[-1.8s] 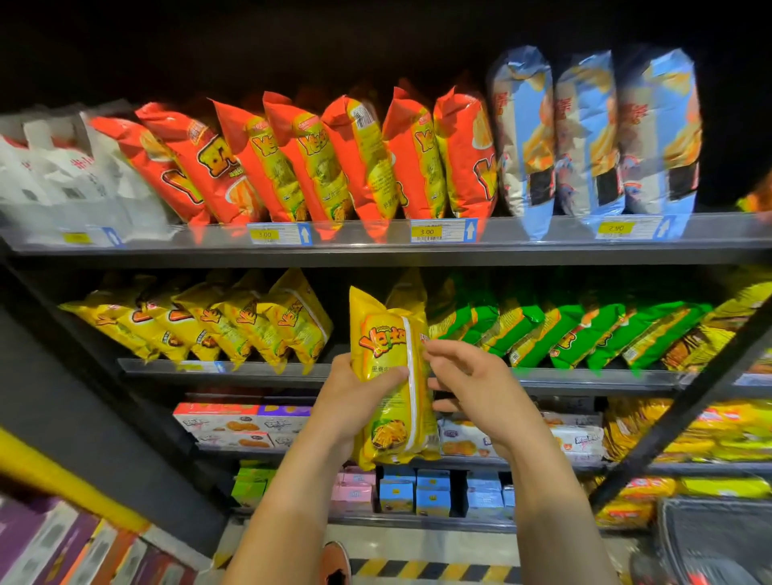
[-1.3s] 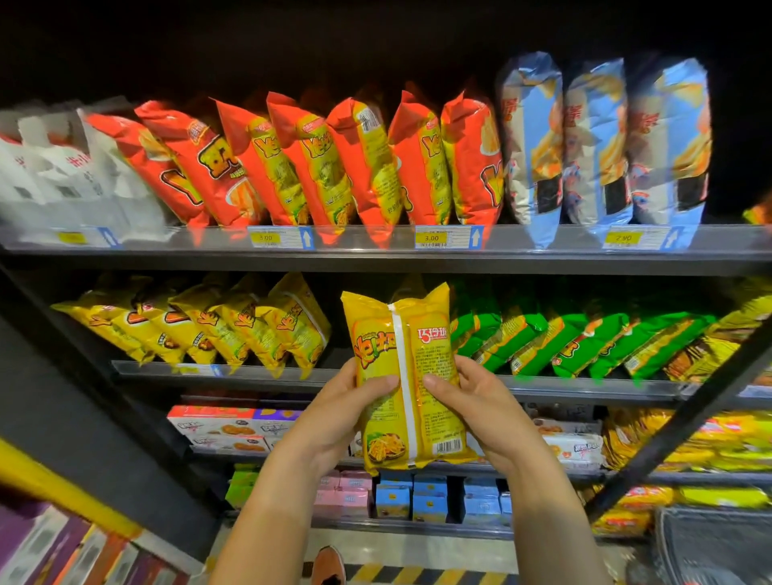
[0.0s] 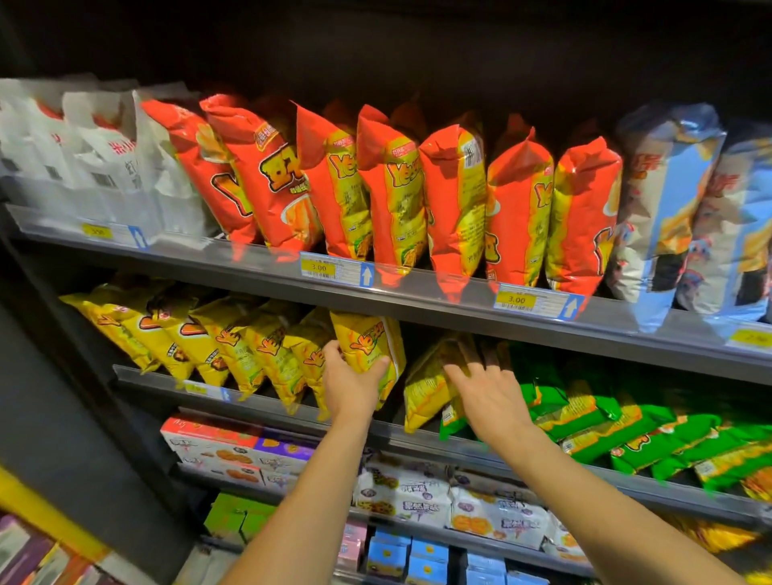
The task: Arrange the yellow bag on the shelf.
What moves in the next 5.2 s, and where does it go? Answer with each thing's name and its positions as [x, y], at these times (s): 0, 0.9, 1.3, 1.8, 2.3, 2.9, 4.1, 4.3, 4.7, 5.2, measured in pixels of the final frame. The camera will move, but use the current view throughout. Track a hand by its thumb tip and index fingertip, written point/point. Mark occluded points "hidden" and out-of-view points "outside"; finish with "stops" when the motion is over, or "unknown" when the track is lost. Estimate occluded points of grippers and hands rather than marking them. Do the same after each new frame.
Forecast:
yellow snack bag: [432, 380] [448, 381] [501, 430] [570, 558] outside outside outside outside outside outside
left hand: [386, 357]/[344, 343] [388, 389]/[330, 377] [477, 452]/[434, 383] [524, 532]/[485, 476] [639, 574]/[577, 530] [590, 481]/[536, 473] outside/[577, 498] outside/[576, 486] [607, 524]/[624, 566] [597, 529]/[542, 456]
right hand: [472, 390]/[447, 355] [498, 416]/[477, 373] [506, 448]/[500, 408] [596, 487]/[618, 441] [637, 541]/[562, 513] [609, 530]/[554, 505] outside/[645, 544] outside/[647, 543] [676, 535]/[613, 555] [653, 546]/[618, 513]

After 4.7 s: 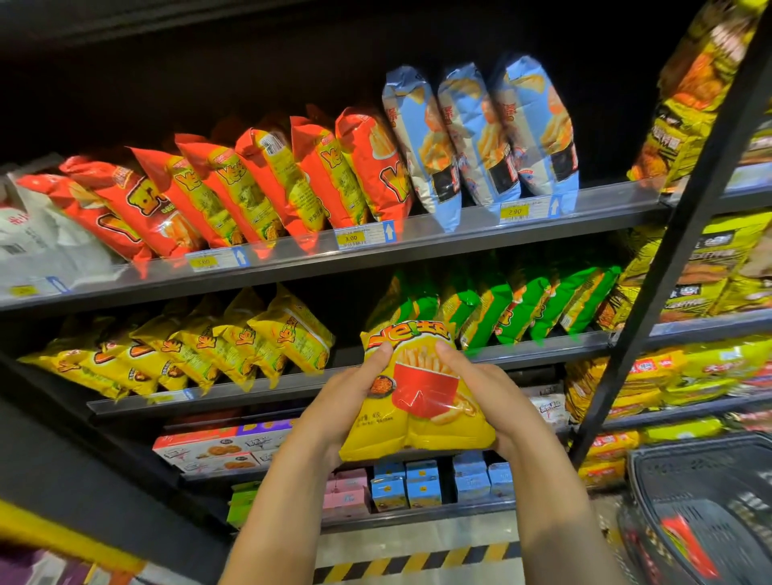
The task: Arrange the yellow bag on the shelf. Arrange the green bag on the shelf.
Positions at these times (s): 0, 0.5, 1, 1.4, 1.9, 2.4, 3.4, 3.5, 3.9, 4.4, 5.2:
yellow snack bag: [416, 392] [426, 378] [375, 369] [376, 377] [388, 369] [356, 358] [329, 313] [330, 313] [335, 320] [324, 318] [330, 325]
green snack bag: [388, 308] [388, 308] [388, 308] [388, 308] [388, 308] [388, 308] [388, 308] [388, 308] [368, 318] [374, 324] [374, 367]
left hand: [391, 350]/[405, 369] [386, 354]/[359, 328] [399, 366]/[377, 344] [361, 374]/[361, 360] [373, 381]/[371, 360] [351, 379]/[334, 348] [342, 313]/[308, 318] [342, 315]/[312, 321] [343, 325]/[310, 327] [346, 328]/[312, 328] [375, 379]/[365, 358]
right hand: [434, 343]/[419, 373] [430, 356]/[428, 351] [409, 352]/[398, 327] [406, 371]/[419, 337] [408, 377]/[406, 349] [377, 370]/[381, 332] [427, 352]/[409, 328] [435, 356]/[415, 336] [424, 351]/[404, 333] [404, 323]/[395, 311] [417, 334]/[406, 317]

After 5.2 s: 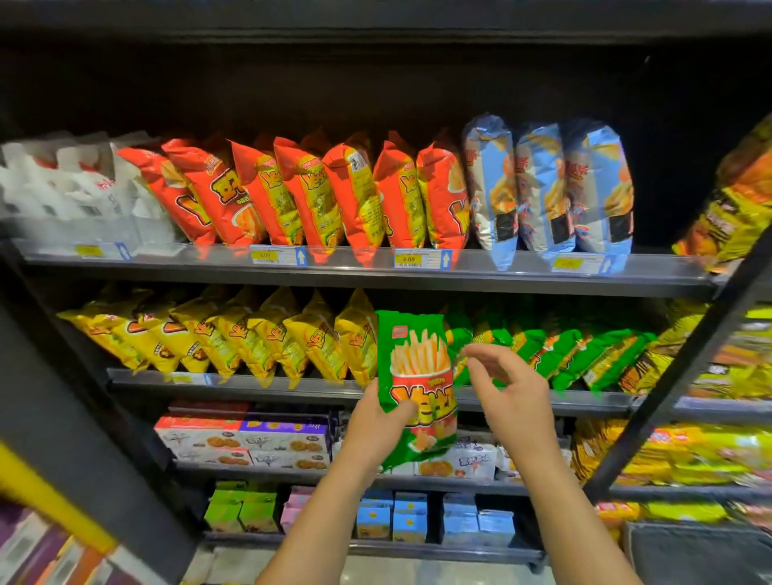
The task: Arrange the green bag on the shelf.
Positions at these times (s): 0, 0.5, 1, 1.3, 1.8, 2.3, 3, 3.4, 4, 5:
green snack bag: [417, 386] [467, 402] [486, 396] [465, 400] [502, 428] [515, 442] [551, 387] [633, 426] outside outside
left hand: [414, 398]/[407, 376] [451, 382]/[457, 384] [458, 360]/[476, 382] [431, 360]/[446, 394] [466, 395]/[469, 403] [486, 355]/[486, 358] [546, 328]/[549, 333] [633, 366]/[640, 364] outside outside
right hand: [469, 362]/[463, 344] [485, 394]/[471, 391] [504, 390]/[484, 395] [543, 364]/[484, 387] [548, 367]/[546, 370] [542, 392]/[541, 382] [606, 363]/[615, 349] [675, 432]/[678, 425] outside outside

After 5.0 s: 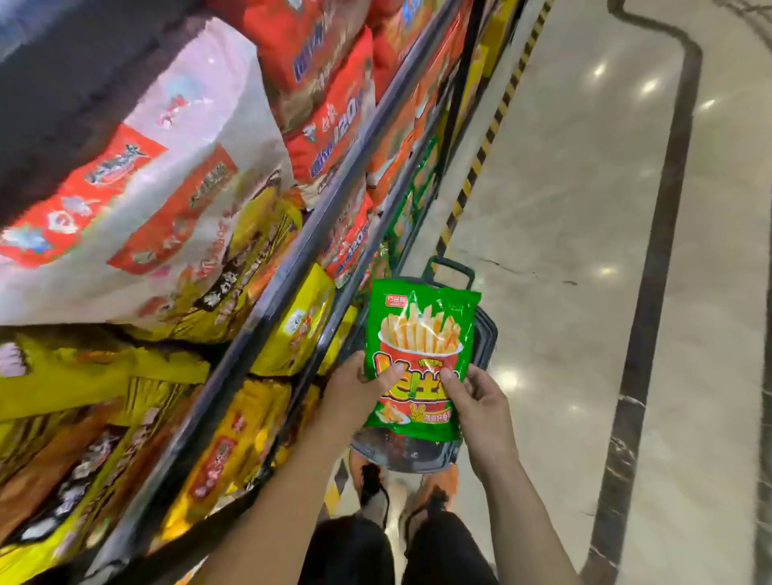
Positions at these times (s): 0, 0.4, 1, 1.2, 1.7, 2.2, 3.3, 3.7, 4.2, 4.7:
green snack bag: [417, 358] [416, 375] [399, 392] [397, 396] stops
left hand: [404, 364]/[394, 363] [400, 379]/[388, 374] [386, 395]/[377, 391] [383, 397]/[374, 394] [385, 401]/[374, 398] [390, 400]/[378, 389] outside outside unknown
right hand: [442, 374]/[442, 370] [430, 387]/[431, 386] [408, 400]/[409, 402] [404, 402]/[405, 404] [405, 405]/[406, 410] [405, 397]/[418, 396] outside/[302, 552] outside unknown

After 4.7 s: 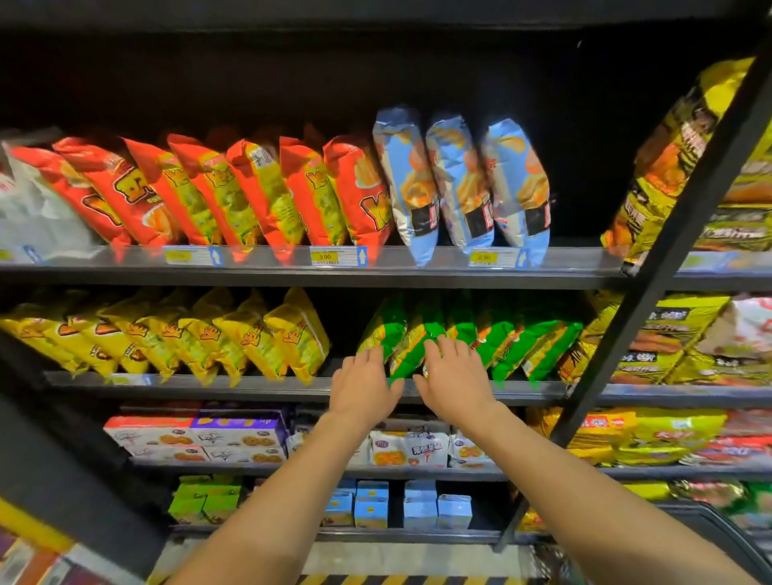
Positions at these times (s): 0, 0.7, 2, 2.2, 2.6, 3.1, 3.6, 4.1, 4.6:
green snack bag: [384, 329] [388, 329] [439, 377] [462, 386] [443, 387] [412, 370] [438, 368] [468, 370] [460, 393]
left hand: [401, 376]/[379, 345] [393, 352]/[368, 340] [425, 343]/[430, 352] [406, 320]/[432, 348] [451, 330]/[450, 350] [393, 327]/[417, 356] [432, 328]/[423, 335] [447, 407]/[449, 352] [459, 354]/[450, 362]
right hand: [414, 373]/[429, 337] [416, 348]/[430, 323] [463, 359]/[438, 365] [490, 374]/[451, 377] [464, 363]/[449, 372] [507, 341]/[452, 360] [443, 373]/[447, 362] [469, 417]/[484, 375] [491, 376]/[470, 382]

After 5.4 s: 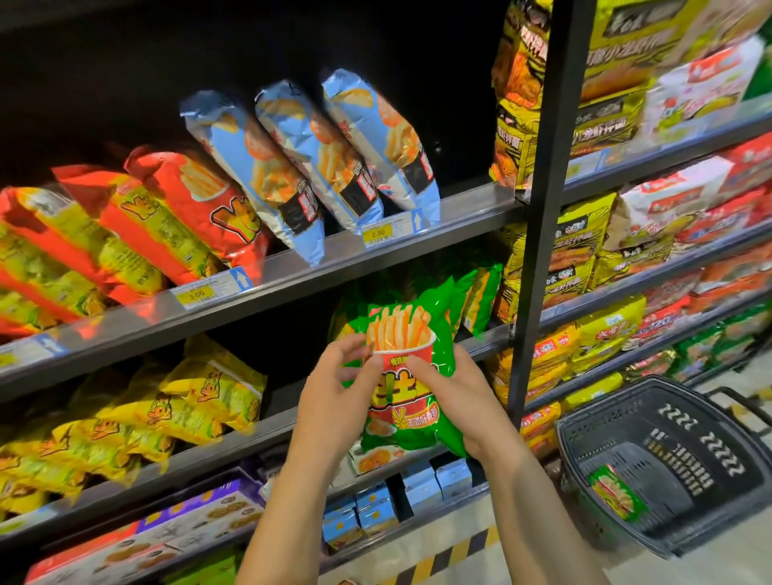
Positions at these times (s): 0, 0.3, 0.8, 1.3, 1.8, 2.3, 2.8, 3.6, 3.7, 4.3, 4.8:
green snack bag: [407, 374] [380, 362] [357, 364] [358, 379] [332, 391] [287, 385] [265, 364] [268, 370] [266, 370] [261, 361] [261, 361]
green snack bag: [349, 320] [349, 320] [349, 320] [349, 320] [349, 320] [349, 320] [349, 320] [264, 324] [264, 325] [261, 336] hidden
left hand: [377, 354]/[364, 331] [402, 357]/[387, 336] [341, 372]/[340, 350] [326, 381]/[339, 367] [325, 421]/[306, 384] [294, 400]/[261, 380] [270, 356]/[229, 365] [278, 363]/[238, 381] [279, 364]/[237, 382] [318, 360]/[277, 346] [412, 411]/[375, 362]
right hand: [405, 356]/[416, 337] [409, 337]/[401, 317] [387, 362]/[390, 331] [354, 389]/[356, 363] [354, 413]/[361, 359] [336, 382]/[349, 332] [336, 347]/[347, 306] [349, 363]/[352, 338] [349, 359]/[351, 336] [359, 334]/[363, 313] [407, 362]/[417, 323]

